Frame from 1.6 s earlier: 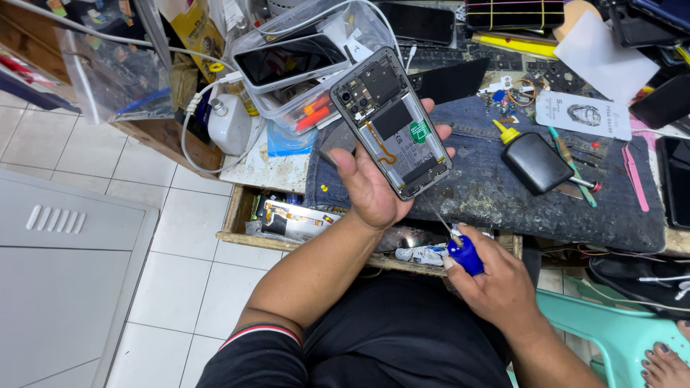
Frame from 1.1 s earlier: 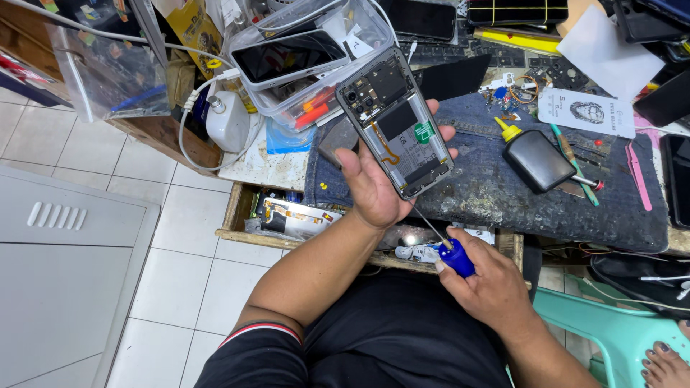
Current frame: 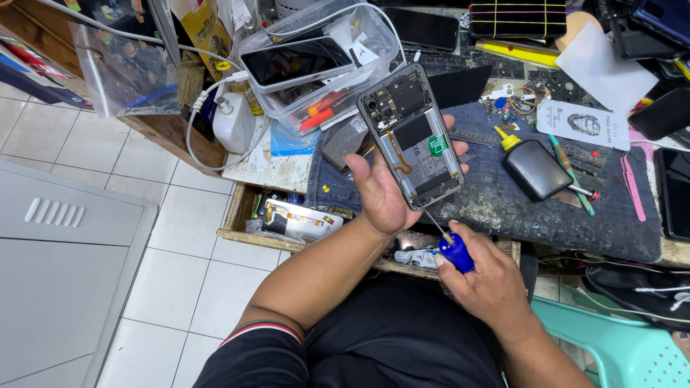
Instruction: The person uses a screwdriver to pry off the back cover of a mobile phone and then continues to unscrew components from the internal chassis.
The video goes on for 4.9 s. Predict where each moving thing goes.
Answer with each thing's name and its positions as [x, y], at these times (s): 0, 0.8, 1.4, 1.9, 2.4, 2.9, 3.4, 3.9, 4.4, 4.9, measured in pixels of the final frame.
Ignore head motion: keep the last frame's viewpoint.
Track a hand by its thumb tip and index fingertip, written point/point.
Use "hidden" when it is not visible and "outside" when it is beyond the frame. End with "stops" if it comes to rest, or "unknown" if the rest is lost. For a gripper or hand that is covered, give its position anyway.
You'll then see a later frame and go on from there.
opened phone with exposed internals: [410, 136] [402, 139] [404, 143] [407, 145] [438, 158] [441, 173] [433, 172] [438, 174] [425, 164] [417, 168]
blue-handled screwdriver: [454, 250] [445, 251] [445, 251] [445, 250] [476, 258] [520, 262] [498, 273] [498, 270] [486, 269] [470, 273]
left hand: [343, 164]/[427, 115] [336, 184]/[414, 115] [341, 188]/[418, 117] [344, 189]/[421, 122] [398, 183]/[443, 120] [428, 220]/[436, 117] [424, 216]/[428, 122] [427, 223]/[435, 127] [378, 164]/[435, 114] [358, 169]/[437, 119]
right hand: [437, 260]/[453, 223] [427, 261]/[445, 223] [428, 261]/[445, 223] [427, 261]/[444, 222] [462, 272]/[472, 235] [515, 283]/[523, 235] [482, 289]/[488, 245] [484, 287]/[491, 242] [473, 284]/[483, 241] [455, 286]/[465, 243]

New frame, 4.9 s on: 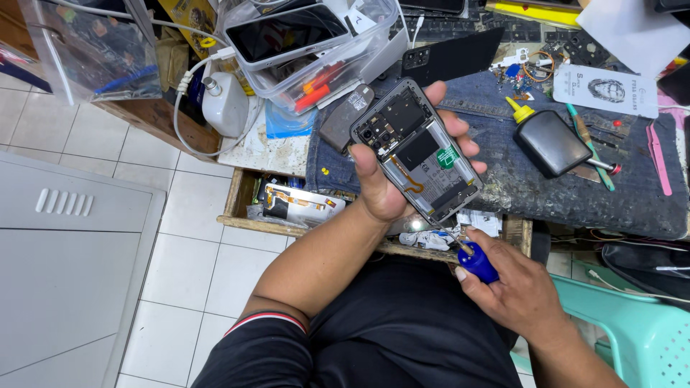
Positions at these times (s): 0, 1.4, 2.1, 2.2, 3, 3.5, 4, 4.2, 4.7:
opened phone with exposed internals: [416, 151] [424, 157] [438, 233] [439, 246] [431, 242] stops
blue-handled screwdriver: [474, 260] [469, 260] [538, 228] [534, 231] [518, 266] [498, 278] [495, 276] stops
left hand: [350, 154]/[439, 93] [351, 158]/[448, 102] [403, 177]/[469, 186] [406, 188]/[465, 185] [396, 196]/[450, 183] [392, 198]/[447, 186] [396, 199]/[449, 188] [398, 199]/[451, 190] [400, 200]/[454, 192]
right hand: [458, 273]/[470, 229] [452, 275]/[464, 230] [526, 246]/[542, 195] [521, 247]/[537, 197] [507, 280]/[519, 234] [484, 292]/[499, 249] [482, 290]/[494, 248] [482, 291]/[493, 249] [488, 288]/[496, 243]

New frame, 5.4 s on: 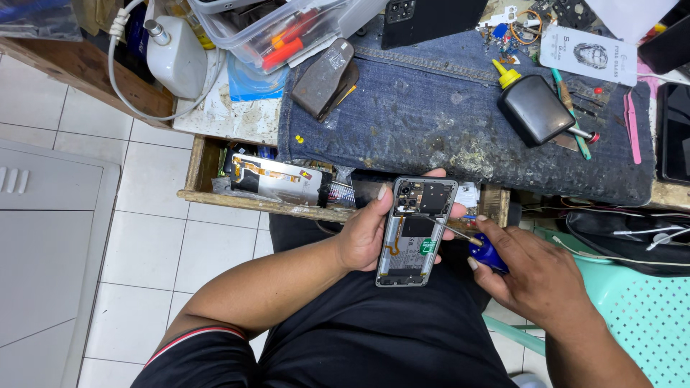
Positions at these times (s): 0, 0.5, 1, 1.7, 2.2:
blue-handled screwdriver: [483, 249] [494, 244] [502, 241] [495, 246] [504, 240]
left hand: [385, 183]/[442, 172] [391, 185]/[449, 178] [396, 184]/[456, 178] stops
right hand: [474, 265]/[481, 219] [489, 264]/[493, 211] [502, 259]/[501, 211] [498, 265]/[493, 214] [501, 259]/[502, 209]

